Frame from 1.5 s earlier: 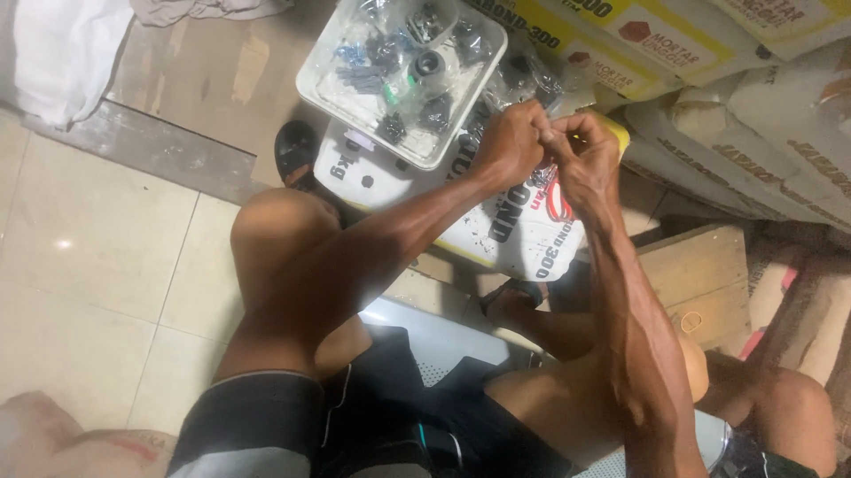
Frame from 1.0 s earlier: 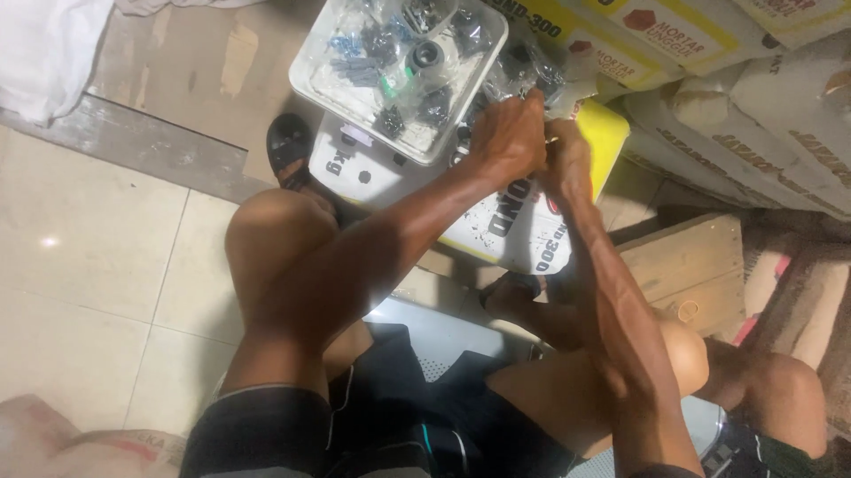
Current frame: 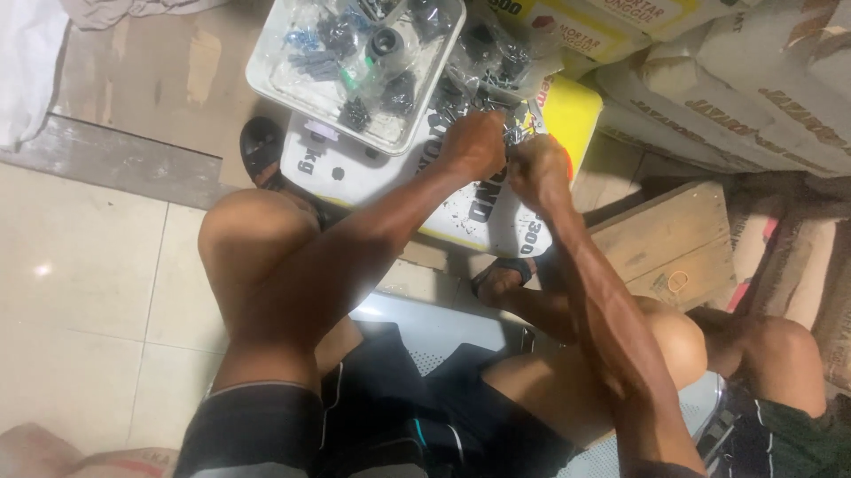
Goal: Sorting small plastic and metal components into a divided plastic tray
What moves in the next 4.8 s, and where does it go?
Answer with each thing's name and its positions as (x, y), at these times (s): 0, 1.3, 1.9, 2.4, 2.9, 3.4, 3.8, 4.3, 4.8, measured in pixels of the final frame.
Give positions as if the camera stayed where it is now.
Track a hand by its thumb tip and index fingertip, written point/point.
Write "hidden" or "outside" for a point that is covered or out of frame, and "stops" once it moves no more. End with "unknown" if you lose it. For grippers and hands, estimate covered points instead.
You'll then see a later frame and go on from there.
small clear plastic bag of dark metal parts: (513, 134) (509, 136) (511, 137) (519, 138) hidden hidden hidden (498, 129) (490, 123)
left hand: (491, 145)/(493, 137) (504, 121)/(504, 113) (508, 113)/(511, 109) (527, 105)/(529, 105) (505, 85)/(507, 80) (500, 90)/(501, 93) (504, 92)/(504, 96) (497, 96)/(485, 125) (484, 92)/(473, 110)
right hand: (513, 163)/(508, 161) (527, 136)/(518, 125) (524, 138)/(525, 121) (528, 105)/(542, 91) (502, 125)/(492, 128) (492, 130)/(483, 142) (510, 115)/(502, 131) (515, 105)/(505, 117) (500, 115)/(492, 113)

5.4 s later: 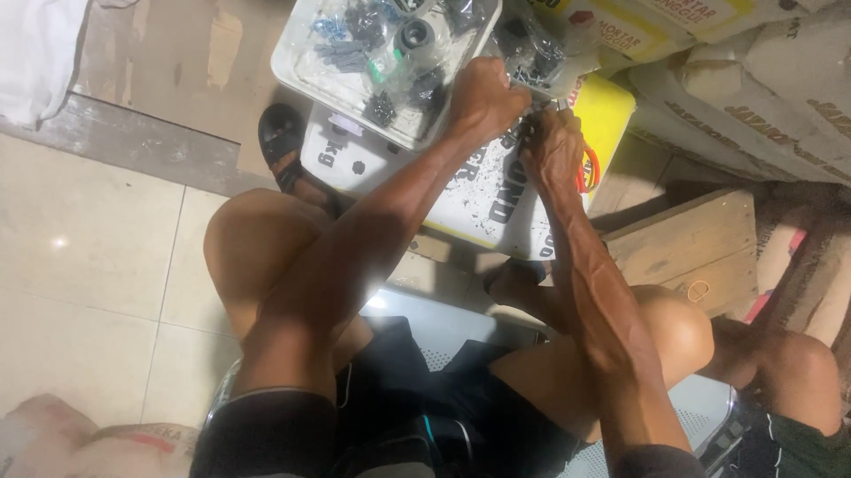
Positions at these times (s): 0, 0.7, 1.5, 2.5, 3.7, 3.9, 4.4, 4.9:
small clear plastic bag of dark metal parts: hidden hidden (522, 113) (526, 107) hidden hidden (527, 122) (538, 121)
left hand: (511, 99)/(506, 96) (516, 98)/(523, 97) (511, 92)/(517, 91) (522, 87)/(524, 94) (490, 130)/(496, 122) (491, 131)/(501, 112) (524, 109)/(522, 111) (535, 107)/(537, 94)
right hand: (541, 125)/(539, 117) (539, 128)/(541, 132) (546, 112)/(536, 118) (527, 104)/(529, 96) (535, 127)/(519, 133) (538, 133)/(526, 137) (541, 112)/(536, 111) (546, 129)/(545, 129)

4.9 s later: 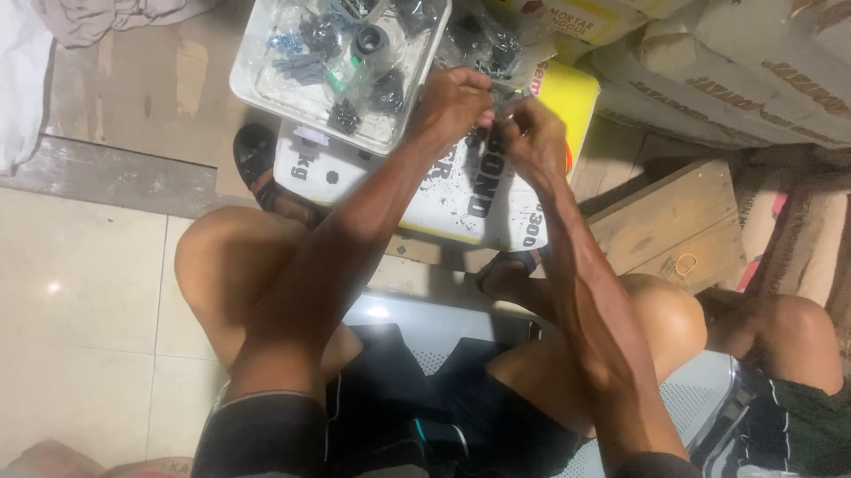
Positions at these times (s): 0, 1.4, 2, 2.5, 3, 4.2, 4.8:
small clear plastic bag of dark metal parts: (497, 114) (490, 106) (499, 119) (502, 129) (513, 137) (513, 122) (511, 126)
left hand: (491, 100)/(492, 88) (473, 92)/(487, 102) (464, 90)/(482, 108) (487, 105)/(492, 121) (489, 109)/(487, 121) (507, 92)/(507, 94) (514, 113)/(515, 114)
right hand: (507, 121)/(506, 121) (501, 106)/(498, 108) (521, 134)/(509, 134) (514, 142)/(506, 144) (526, 133)/(523, 137) (529, 116)/(518, 113) (519, 110)/(524, 116)

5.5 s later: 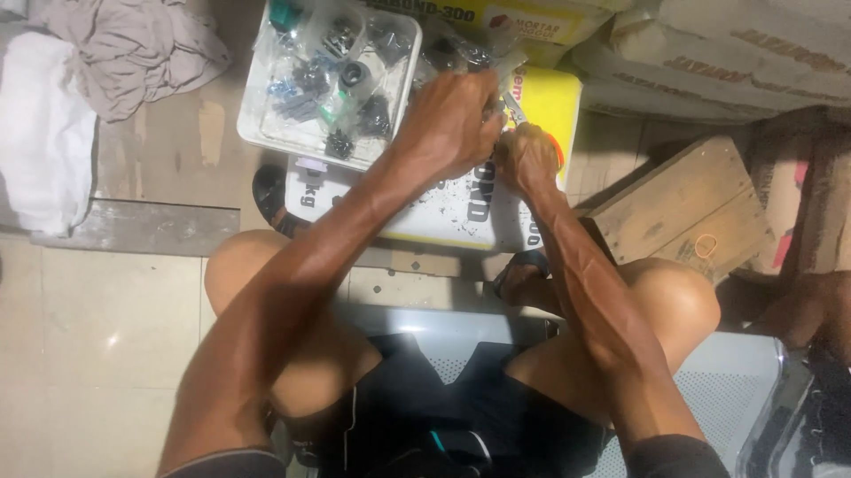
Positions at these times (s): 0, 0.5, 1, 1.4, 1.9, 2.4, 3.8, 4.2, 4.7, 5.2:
small clear plastic bag of dark metal parts: hidden hidden hidden hidden (491, 141) (493, 126) (490, 122) stops
left hand: (489, 113)/(490, 113) (482, 101)/(481, 118) (494, 95)/(487, 105) (489, 101)/(484, 111) (478, 120)/(484, 123) (482, 92)/(479, 90) (481, 100)/(487, 96) (475, 102)/(488, 103) (475, 104)/(482, 98) (479, 118)/(484, 122)
right hand: (508, 145)/(512, 158) (508, 148)/(506, 142) (504, 124)/(507, 133) (489, 123)/(492, 139) (490, 119)/(490, 124) (506, 92)/(504, 109) (497, 105)/(490, 116) (500, 103)/(495, 115) (497, 104)/(493, 116) (494, 110)/(489, 120)

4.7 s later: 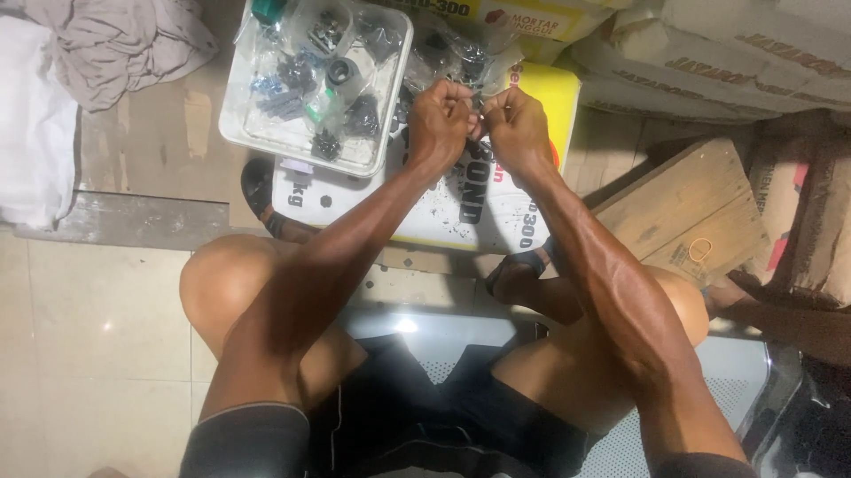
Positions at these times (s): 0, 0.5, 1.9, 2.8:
small clear plastic bag of dark metal parts: (479, 119) (478, 119) (466, 120) (496, 135)
left hand: (466, 101)/(473, 95) (470, 115)/(475, 120) (456, 108)/(457, 112) (481, 122)/(489, 118)
right hand: (488, 103)/(484, 115) (486, 108)/(480, 118) (471, 116)/(469, 130) (502, 162)/(501, 150)

